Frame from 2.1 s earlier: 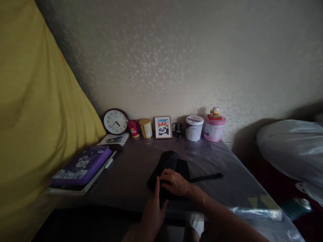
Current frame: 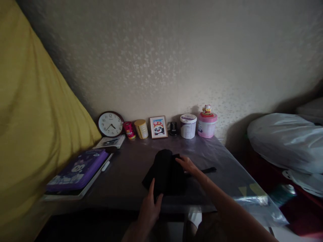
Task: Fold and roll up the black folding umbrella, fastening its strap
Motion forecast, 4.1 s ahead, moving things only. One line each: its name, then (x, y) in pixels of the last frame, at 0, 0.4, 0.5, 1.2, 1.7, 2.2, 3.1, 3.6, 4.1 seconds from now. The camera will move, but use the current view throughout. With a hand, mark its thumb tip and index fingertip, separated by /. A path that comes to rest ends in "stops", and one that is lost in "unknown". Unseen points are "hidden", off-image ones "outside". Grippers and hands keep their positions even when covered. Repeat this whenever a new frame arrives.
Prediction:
right hand: (176, 159)/(176, 161) (173, 160)/(175, 161) (172, 159)/(173, 160) (166, 165)/(163, 159) (164, 170)/(161, 166) (177, 158)/(173, 152) (184, 159)/(180, 159) (182, 158)/(180, 157) (176, 160)/(175, 161)

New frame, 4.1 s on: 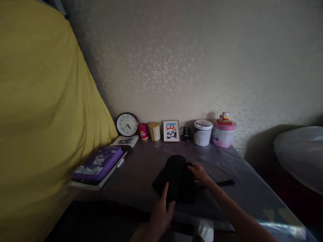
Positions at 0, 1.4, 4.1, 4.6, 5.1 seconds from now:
left hand: (174, 200)/(166, 184) (173, 198)/(165, 186) (177, 205)/(183, 185) (178, 206)/(184, 186) (182, 201)/(176, 190)
right hand: (189, 167)/(188, 167) (175, 168)/(173, 165) (181, 166)/(182, 166) (182, 166)/(185, 168) (184, 162)/(184, 163)

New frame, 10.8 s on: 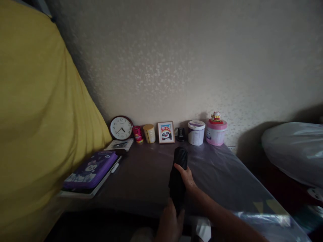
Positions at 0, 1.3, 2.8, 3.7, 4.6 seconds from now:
black folding umbrella: (178, 177) (176, 176) (165, 172) (163, 171) (163, 176)
left hand: (183, 209)/(178, 199) (183, 198)/(168, 174) (163, 171)/(171, 181) (161, 174)/(167, 181) (161, 175)/(168, 184)
right hand: (175, 164)/(178, 164) (171, 167)/(177, 166) (169, 175)/(168, 177) (168, 168)/(169, 170) (168, 171)/(168, 170)

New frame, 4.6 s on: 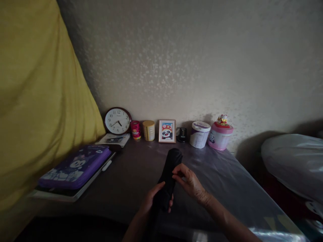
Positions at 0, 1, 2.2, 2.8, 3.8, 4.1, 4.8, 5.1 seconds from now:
black folding umbrella: (168, 182) (173, 181) (178, 184) (176, 185) (169, 183) (170, 183) (165, 179) (167, 180)
left hand: (165, 180)/(173, 191) (178, 196)/(169, 173) (178, 190)/(181, 191) (175, 187)/(180, 194) (172, 187)/(171, 183) (173, 188)/(170, 182) (165, 180)/(165, 186) (166, 181)/(166, 188)
right hand: (174, 176)/(173, 175) (173, 165)/(174, 165) (182, 161)/(174, 168) (179, 163)/(173, 168) (175, 177)/(173, 174) (174, 175)/(172, 176) (184, 166)/(184, 168) (177, 174)/(175, 175)

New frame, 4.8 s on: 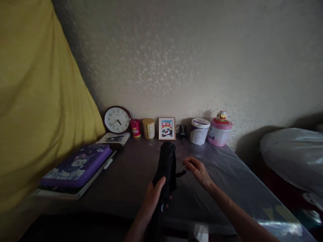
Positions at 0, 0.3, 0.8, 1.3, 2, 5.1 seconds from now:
black folding umbrella: (166, 175) (168, 176) (173, 181) (180, 183) (178, 180) (175, 175)
left hand: (165, 175)/(166, 182) (167, 176)/(167, 183) (169, 179)/(175, 196) (172, 184)/(163, 174) (164, 201)/(168, 177) (177, 201)/(174, 197)
right hand: (185, 162)/(185, 163) (178, 170)/(175, 171) (182, 163)/(179, 165) unknown

